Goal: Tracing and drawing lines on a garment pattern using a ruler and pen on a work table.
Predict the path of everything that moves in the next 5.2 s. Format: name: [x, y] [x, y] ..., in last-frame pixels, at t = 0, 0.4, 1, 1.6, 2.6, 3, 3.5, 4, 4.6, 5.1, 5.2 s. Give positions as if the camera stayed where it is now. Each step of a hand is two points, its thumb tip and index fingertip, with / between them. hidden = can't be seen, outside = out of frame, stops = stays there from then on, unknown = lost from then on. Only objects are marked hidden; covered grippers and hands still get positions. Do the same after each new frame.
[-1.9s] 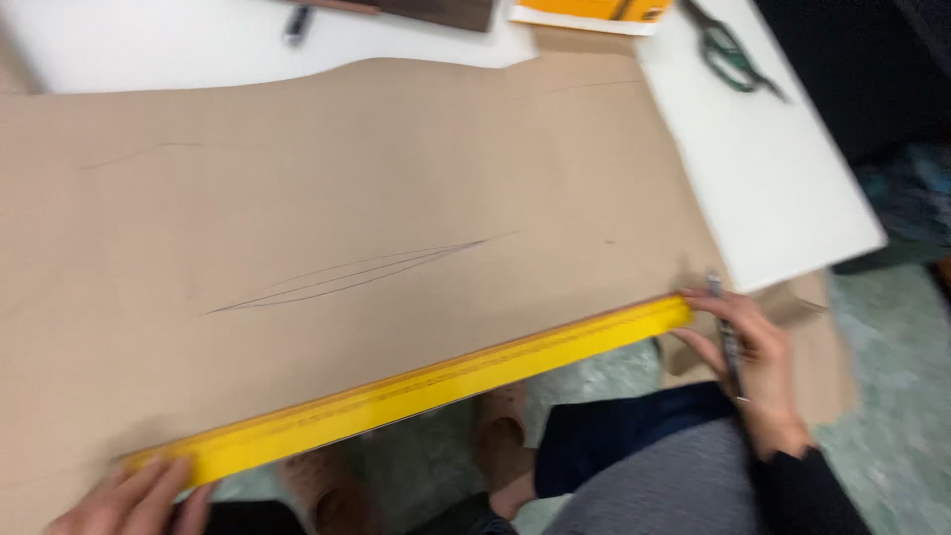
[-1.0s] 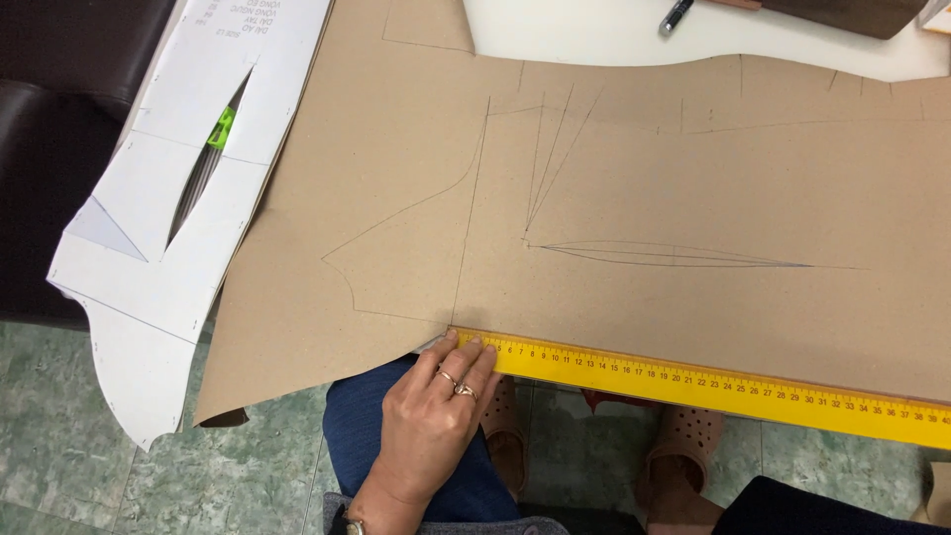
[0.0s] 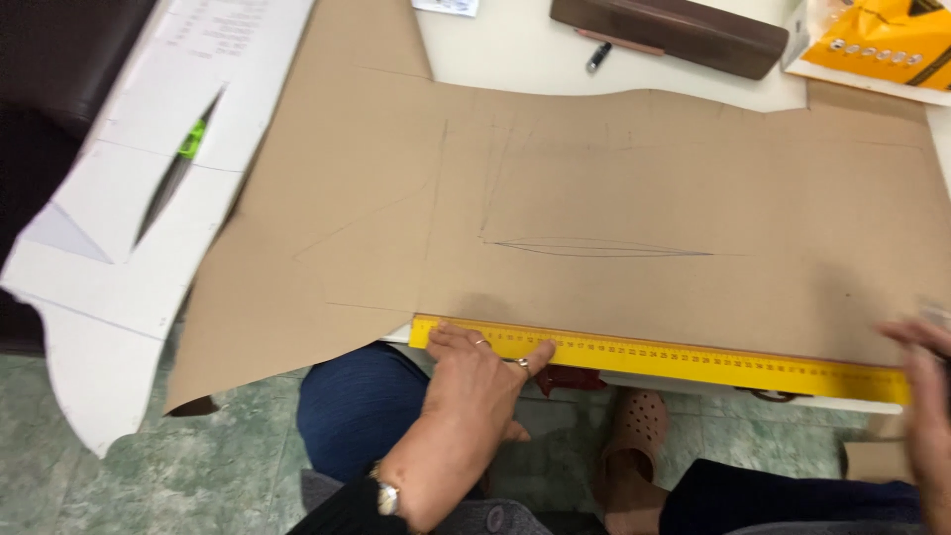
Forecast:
long yellow ruler: [666, 361] [678, 360] [677, 359] [663, 359] [631, 358] [635, 355] [644, 367] [670, 376] [691, 362] stops
black pen: [942, 349] [474, 285] [458, 292] [636, 313] outside outside [911, 421] outside outside outside outside
left hand: [531, 440]/[554, 340] [520, 429]/[506, 344] [528, 436]/[499, 359] [519, 432]/[546, 335] [511, 445]/[536, 337] [428, 362]/[497, 315] [441, 355]/[479, 336] [473, 371]/[491, 351] [506, 358]/[533, 333] stops
right hand: [918, 349]/[887, 330] [437, 296]/[424, 289] [425, 312]/[410, 305] [590, 326]/[574, 318] [928, 356]/[907, 357] outside/[926, 361] [847, 409]/[851, 376] [899, 402]/[902, 380] outside outside outside

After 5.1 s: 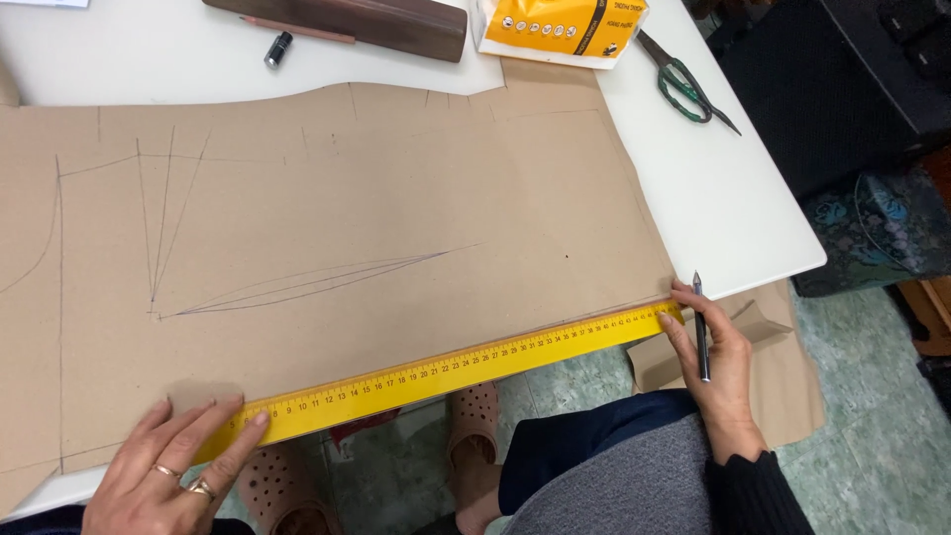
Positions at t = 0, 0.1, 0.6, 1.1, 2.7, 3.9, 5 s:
long yellow ruler: [458, 372] [458, 370] [462, 373] [458, 376] [495, 361] [471, 373] [478, 365]
black pen: [701, 327] [703, 327] [710, 331] [707, 333] hidden [710, 338] [386, 345]
left hand: [240, 454]/[259, 411] [245, 450]/[262, 412] [276, 478]/[282, 423] [264, 470]/[273, 429] [232, 467]/[236, 435] [443, 487]/[439, 376] [403, 426]/[349, 396]
right hand: [660, 320]/[669, 295] [663, 318]/[672, 294] [667, 318]/[678, 299] [665, 320]/[677, 302] [681, 312]/[686, 290] [674, 322]/[681, 306] [338, 375]/[337, 379]

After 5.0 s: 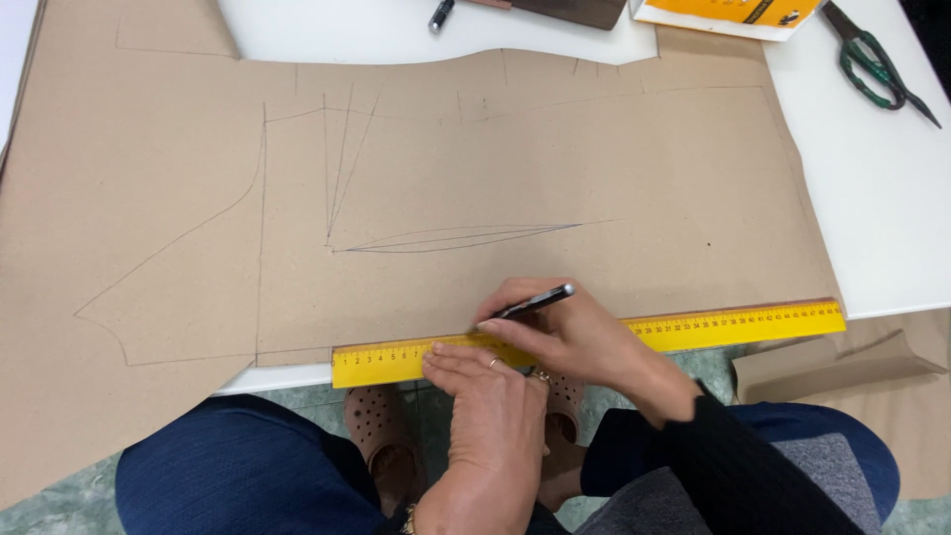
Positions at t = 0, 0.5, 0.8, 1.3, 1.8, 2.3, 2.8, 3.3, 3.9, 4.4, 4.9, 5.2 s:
long yellow ruler: [594, 342] [551, 345] [560, 344] [565, 346] [561, 345] [557, 360] [567, 383] [618, 386] [569, 332] [451, 279] [426, 224] [483, 250]
black pen: [526, 306] [773, 287] [859, 277] [908, 271] [889, 323] [857, 366] [800, 376] [720, 382] [703, 340] [537, 381] [576, 341] [629, 309]
left hand: [514, 387]/[468, 350] [542, 459]/[554, 338] [533, 460]/[547, 340] [533, 460]/[544, 340] [479, 382]/[509, 330] [429, 407]/[458, 361] [404, 425]/[436, 395] [396, 423]/[423, 402] [394, 406]/[391, 349] [450, 288]/[411, 225] [451, 254]/[426, 202] [422, 262]/[379, 194]
right hand: [482, 326]/[476, 330] [720, 300]/[707, 308] [805, 286]/[790, 298] [852, 273]/[842, 286] [854, 313]/[832, 297] [800, 355]/[811, 328] [765, 375]/[750, 344] [670, 398]/[665, 348] [653, 360]/[659, 318] [494, 385]/[507, 321] [524, 353]/[530, 276] [591, 330]/[579, 259]

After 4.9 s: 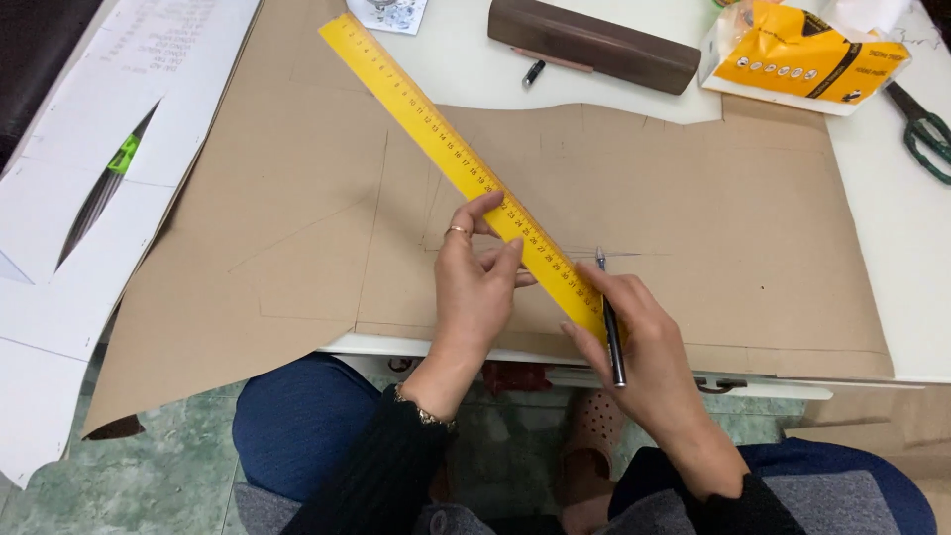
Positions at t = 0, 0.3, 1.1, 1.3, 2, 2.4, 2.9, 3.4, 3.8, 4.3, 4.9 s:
long yellow ruler: [502, 215] [543, 243] [726, 331] [727, 333] [737, 348] stops
black pen: [611, 321] [659, 307] [702, 343] [698, 341] [723, 371] [731, 372] [732, 373] [738, 377] stops
left hand: [518, 241]/[503, 200] [496, 244]/[469, 191] [509, 356]/[519, 333] [550, 403]/[529, 344] [515, 387]/[533, 359] [520, 382]/[539, 358] [524, 374]/[537, 351] stops
right hand: [566, 327]/[579, 266] [626, 324]/[621, 262] [665, 357]/[658, 321] [664, 362]/[656, 326] [677, 378]/[678, 345] [688, 382]/[688, 349] [689, 387]/[689, 351] [694, 394]/[700, 363] stops

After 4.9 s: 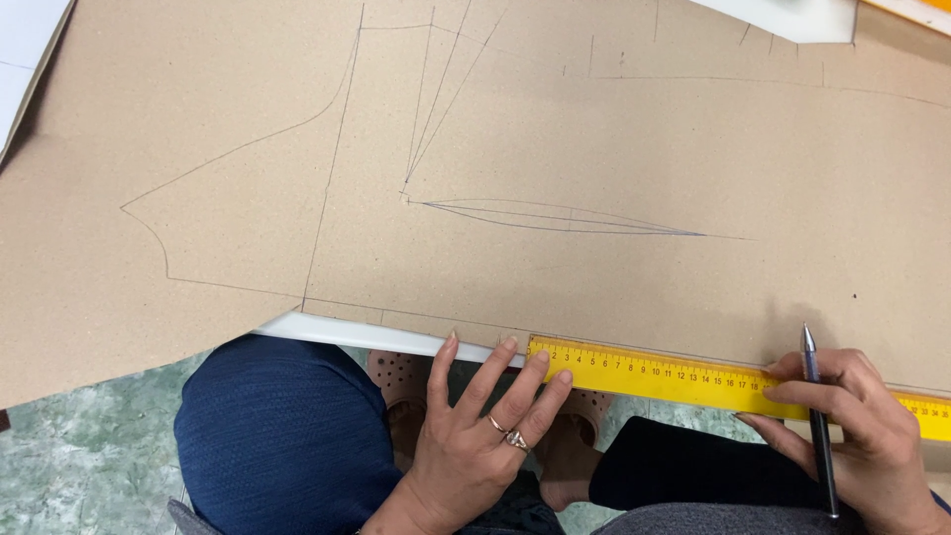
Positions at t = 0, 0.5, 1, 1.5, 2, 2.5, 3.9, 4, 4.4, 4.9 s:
long yellow ruler: [857, 406] [860, 407] [862, 409] [859, 411] [848, 408] [842, 404] [851, 424] [851, 423] [851, 424] [863, 443]
black pen: [819, 421] [819, 423] [820, 421] [823, 421] [826, 424] [824, 422] [541, 271] [532, 276] [525, 286] [731, 301]
left hand: [540, 395]/[564, 375] [545, 397]/[567, 376] [571, 401]/[574, 373] [582, 405]/[576, 363] [587, 406]/[585, 371] [585, 408]/[582, 372] [596, 404]/[583, 377] [592, 407]/[581, 372] [593, 408]/[582, 368] [592, 403]/[584, 392]
right hand: [749, 427]/[770, 398] [750, 423]/[771, 396] [750, 420]/[770, 391] [750, 422]/[771, 392] [752, 423]/[773, 393] [751, 420]/[771, 391] [506, 321]/[521, 330] [500, 326]/[522, 337] [497, 335]/[508, 342] [650, 314]/[625, 301]

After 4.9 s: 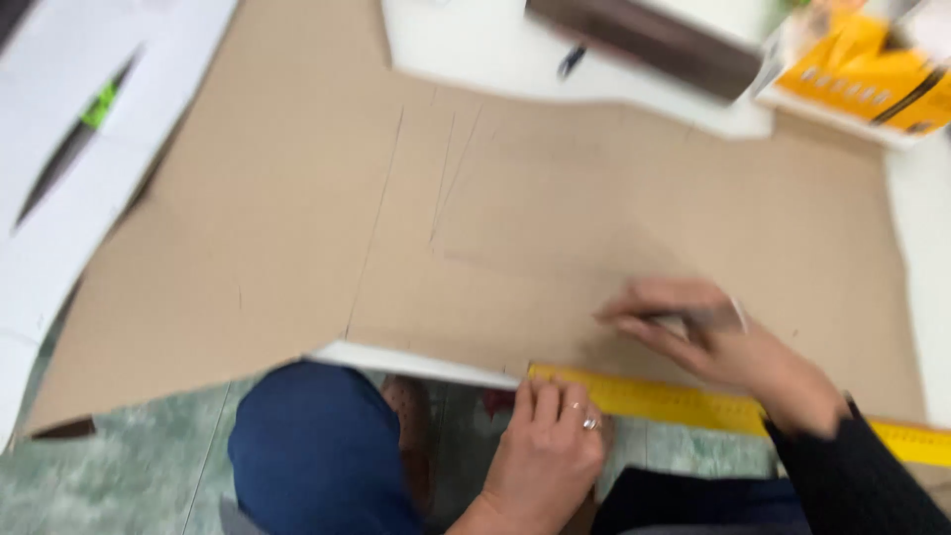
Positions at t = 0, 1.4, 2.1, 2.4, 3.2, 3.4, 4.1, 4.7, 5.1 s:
long yellow ruler: [795, 427] [519, 300] [534, 263] [529, 266] [531, 279] stops
black pen: [684, 315] [648, 269] [607, 184] [612, 184] [616, 182] [616, 183] [604, 197] stops
left hand: [584, 408]/[577, 401] [527, 284]/[517, 271] [559, 281]/[556, 208] [562, 280]/[540, 184] [528, 320]/[548, 205] [529, 322]/[550, 209] [522, 317]/[556, 205] stops
right hand: [624, 327]/[605, 320] [621, 255]/[609, 224] [580, 188]/[579, 149] [586, 185]/[581, 149] [589, 186]/[585, 150] [589, 187]/[584, 151] [572, 197]/[568, 167] [556, 226]/[564, 177] [557, 229]/[565, 177]

